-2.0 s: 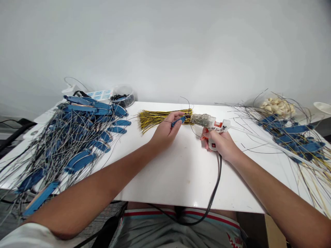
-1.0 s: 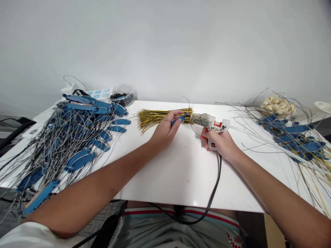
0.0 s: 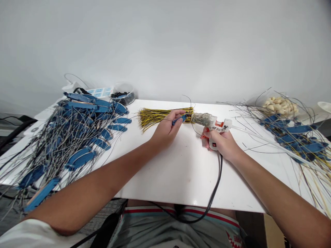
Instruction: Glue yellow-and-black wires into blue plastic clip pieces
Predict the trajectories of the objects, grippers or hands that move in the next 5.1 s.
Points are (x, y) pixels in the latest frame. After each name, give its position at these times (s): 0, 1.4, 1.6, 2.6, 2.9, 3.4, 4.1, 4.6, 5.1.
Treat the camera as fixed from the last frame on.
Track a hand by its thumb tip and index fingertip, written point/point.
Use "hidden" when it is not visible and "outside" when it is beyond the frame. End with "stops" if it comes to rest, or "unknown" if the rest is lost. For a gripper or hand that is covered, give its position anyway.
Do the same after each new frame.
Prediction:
white hot glue gun: (213, 125) (213, 124) (212, 124) (236, 112) (225, 117) (224, 118) hidden hidden hidden
blue plastic clip with wires: (179, 120) (179, 119) (179, 119) (178, 118) (178, 118) (170, 99) hidden hidden hidden
left hand: (182, 120)/(185, 114) (182, 120)/(185, 113) (182, 120)/(185, 113) (180, 118)/(183, 112) (178, 118)/(182, 112) (172, 97)/(175, 92) unknown
right hand: (204, 134)/(204, 137) (205, 134)/(205, 135) (205, 134)/(204, 136) (233, 113)/(227, 119) (224, 117)/(227, 129) (233, 109)/(235, 126) unknown

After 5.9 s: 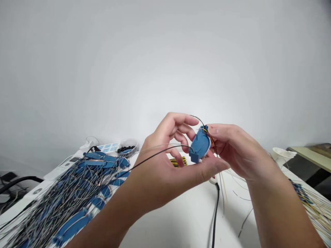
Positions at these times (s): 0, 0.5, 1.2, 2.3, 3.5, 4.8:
blue plastic clip with wires: (200, 144) (201, 143) (202, 154) (201, 156) (204, 150) (200, 128)
left hand: (219, 163)/(198, 128) (206, 152)/(206, 135) (207, 161)/(215, 144) (214, 164)/(206, 157) (202, 156)/(204, 139) (193, 140)/(191, 124)
right hand: (203, 130)/(210, 155) (202, 129)/(207, 150) (211, 139)/(210, 134) (213, 143)/(209, 138) (245, 104)/(241, 117) (213, 127)/(214, 132)

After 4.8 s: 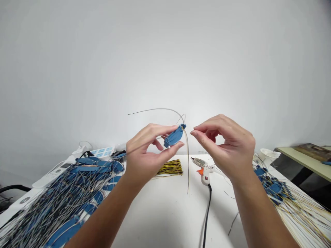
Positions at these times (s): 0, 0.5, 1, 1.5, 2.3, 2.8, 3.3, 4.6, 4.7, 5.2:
blue plastic clip with wires: (175, 136) (163, 171) (171, 183) stops
left hand: (179, 144)/(177, 130) (166, 176)/(163, 169) (158, 194)/(159, 187) (214, 180)/(210, 171) (218, 152)/(211, 159) (190, 130)/(187, 135) (185, 137)/(181, 142) (161, 130)/(158, 134) (147, 133)/(143, 137) (139, 135)/(136, 135)
right hand: (196, 132)/(196, 136) (194, 138)/(197, 132) (185, 169)/(193, 133) (182, 175)/(186, 135) (183, 175)/(181, 160) outside (328, 103)/(255, 137) (197, 159)/(204, 164) (206, 151)/(207, 151) (201, 154)/(201, 154)

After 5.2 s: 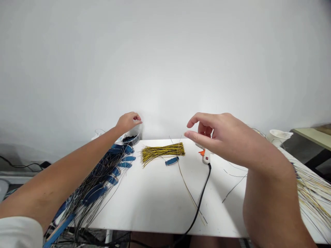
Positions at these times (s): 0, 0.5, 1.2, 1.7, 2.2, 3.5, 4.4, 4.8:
white hot glue gun: (206, 154) (206, 154) (202, 150) (200, 146) (194, 146) stops
yellow-and-black wire pair: hidden hidden hidden hidden hidden hidden (172, 167) (179, 174)
left hand: (142, 121)/(139, 121) (169, 148)/(167, 152) (158, 146)/(151, 157) (163, 165)/(154, 167) (143, 144)/(145, 144) unknown
right hand: (188, 134)/(191, 134) (178, 133)/(184, 138) (200, 151)/(210, 160) (199, 149)/(209, 157) (192, 153)/(194, 154) stops

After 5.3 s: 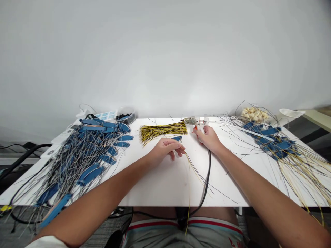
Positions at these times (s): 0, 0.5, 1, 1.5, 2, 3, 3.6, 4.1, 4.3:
white hot glue gun: (199, 123) (199, 123) (199, 123) (198, 123) (198, 123) (199, 123) (230, 111) (208, 118) (201, 122)
yellow-and-black wire pair: (188, 163) (189, 162) (190, 161) (186, 161) (181, 164) (181, 159) (178, 129) (185, 149) hidden
left hand: (182, 145)/(184, 151) (182, 144)/(185, 150) (179, 140)/(182, 145) (181, 140)/(182, 148) (182, 143)/(181, 153) (176, 136)/(179, 141) (170, 130)/(171, 130) (186, 148)/(181, 144) (173, 143)/(163, 145)
right hand: (194, 130)/(197, 133) (194, 129)/(198, 133) (194, 129)/(197, 133) (193, 129)/(198, 133) (193, 130)/(198, 134) (194, 129)/(198, 133) (219, 116)/(219, 118) (202, 125)/(200, 123) (196, 127)/(196, 133)

